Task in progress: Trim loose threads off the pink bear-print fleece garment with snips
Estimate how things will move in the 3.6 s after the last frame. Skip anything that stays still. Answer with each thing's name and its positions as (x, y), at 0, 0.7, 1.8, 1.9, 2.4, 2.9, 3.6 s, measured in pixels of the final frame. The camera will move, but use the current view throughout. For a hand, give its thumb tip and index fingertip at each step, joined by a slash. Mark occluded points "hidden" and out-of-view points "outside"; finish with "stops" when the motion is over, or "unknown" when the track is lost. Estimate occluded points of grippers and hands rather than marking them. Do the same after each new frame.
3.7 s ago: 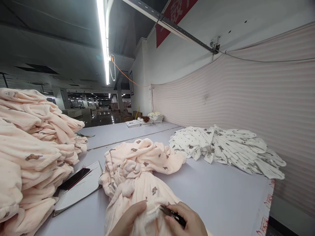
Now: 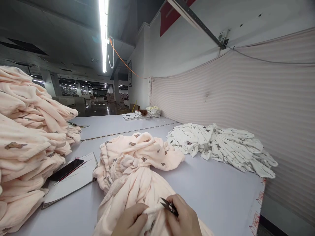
pink bear-print fleece garment: (141, 197) (137, 197) (142, 200) (141, 199) (139, 201) (141, 200) (144, 203)
black thread snips: (170, 206) (164, 209) (159, 232) (153, 230) (184, 194) (184, 220) (182, 223)
left hand: (147, 212)/(150, 217) (149, 222)/(156, 209) (150, 217)/(152, 210) (151, 216)/(151, 210) (168, 218)/(172, 218) outside (160, 230)/(164, 227)
right hand: (170, 211)/(165, 209) (161, 213)/(157, 204) (154, 235)/(154, 221) (154, 235)/(152, 223) (188, 197)/(185, 208) (182, 225)/(180, 221) (183, 228)/(177, 219)

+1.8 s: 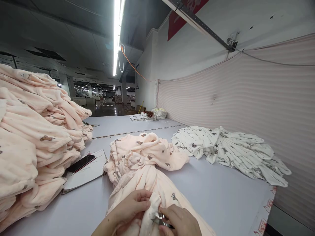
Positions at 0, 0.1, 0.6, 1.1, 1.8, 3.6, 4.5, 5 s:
pink bear-print fleece garment: (148, 191) (148, 190) (145, 192) (147, 192) (149, 194) (151, 196) (148, 205) (138, 202)
black thread snips: (162, 221) (157, 218) (186, 190) (186, 214) (184, 215) hidden (193, 217) (175, 204)
left hand: (155, 205)/(157, 201) (156, 205)/(156, 201) (171, 209)/(175, 210) (170, 235)/(170, 228) (164, 218)/(167, 216) (154, 222)/(153, 230) (132, 186)/(130, 192) (154, 228)/(161, 208)
right hand: (158, 223)/(158, 211) (158, 223)/(156, 212) (190, 193)/(187, 203) (184, 217)/(182, 214) (184, 219)/(179, 211) unknown

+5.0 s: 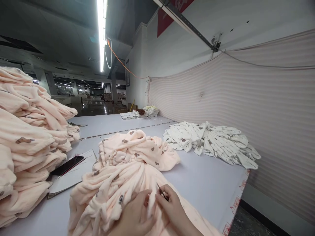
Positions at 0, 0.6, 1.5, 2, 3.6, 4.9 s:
pink bear-print fleece garment: (129, 195) (129, 187) (128, 187) (130, 186) (129, 186) (129, 189)
black thread snips: (163, 193) (156, 201) (156, 205) (159, 197) (156, 194) (152, 196)
left hand: (144, 216)/(151, 198) (138, 199)/(138, 196) (137, 196)/(139, 187) unknown
right hand: (158, 194)/(161, 199) (153, 205)/(150, 200) (155, 206)/(154, 205) (154, 198)/(153, 196) (152, 193)/(148, 193) (151, 199)/(148, 193)

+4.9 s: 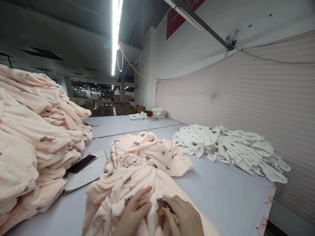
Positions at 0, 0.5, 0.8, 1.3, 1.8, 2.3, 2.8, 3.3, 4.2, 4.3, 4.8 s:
pink bear-print fleece garment: (142, 195) (141, 203) (137, 208) (136, 206) (133, 201) (133, 201) (136, 201) (144, 205) (142, 211) (142, 209) (138, 205)
black thread snips: (166, 205) (165, 211) (155, 204) (150, 195) (142, 188) (153, 169) (157, 169) (169, 188) (150, 187) (149, 186) (158, 168)
left hand: (153, 202)/(152, 188) (125, 194)/(128, 189) unknown
right hand: (165, 209)/(162, 201) (158, 212)/(157, 210) (149, 208)/(148, 211) (149, 204)/(144, 200) (141, 194)/(138, 195) (147, 173)/(151, 177) (152, 169)/(153, 177) (162, 196)/(162, 195) (142, 189)/(143, 193) (141, 188)/(142, 189) (151, 169)/(155, 176)

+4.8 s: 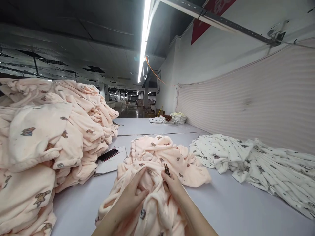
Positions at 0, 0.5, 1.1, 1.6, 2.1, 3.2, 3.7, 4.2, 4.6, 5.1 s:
pink bear-print fleece garment: (145, 199) (151, 205) (151, 206) (154, 204) (153, 189) (155, 201) (155, 199) stops
black thread snips: (167, 171) (176, 171) (184, 210) (182, 204) (180, 176) outside (197, 229) (188, 218) (187, 225) (185, 231)
left hand: (146, 188)/(146, 167) (169, 234)/(174, 214) (150, 196)/(153, 199) (161, 187)/(165, 192) (158, 166)/(159, 170) unknown
right hand: (161, 170)/(164, 178) (171, 171)/(170, 174) (180, 213)/(181, 213) (174, 196)/(180, 203) (175, 176)/(176, 179) outside unknown

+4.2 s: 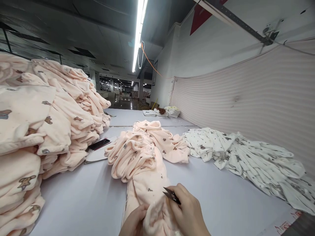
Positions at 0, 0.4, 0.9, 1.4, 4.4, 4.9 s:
black thread snips: (172, 195) (170, 201) (168, 205) (162, 215) (189, 225) (179, 218)
left hand: (150, 209)/(156, 213) (151, 200)/(161, 208) (153, 213)/(162, 215) (155, 222)/(161, 203) unknown
right hand: (174, 200)/(166, 195) (168, 203)/(166, 202) (167, 206)/(159, 203) (169, 220)/(163, 216) (188, 228)/(183, 219) (179, 222)/(173, 216)

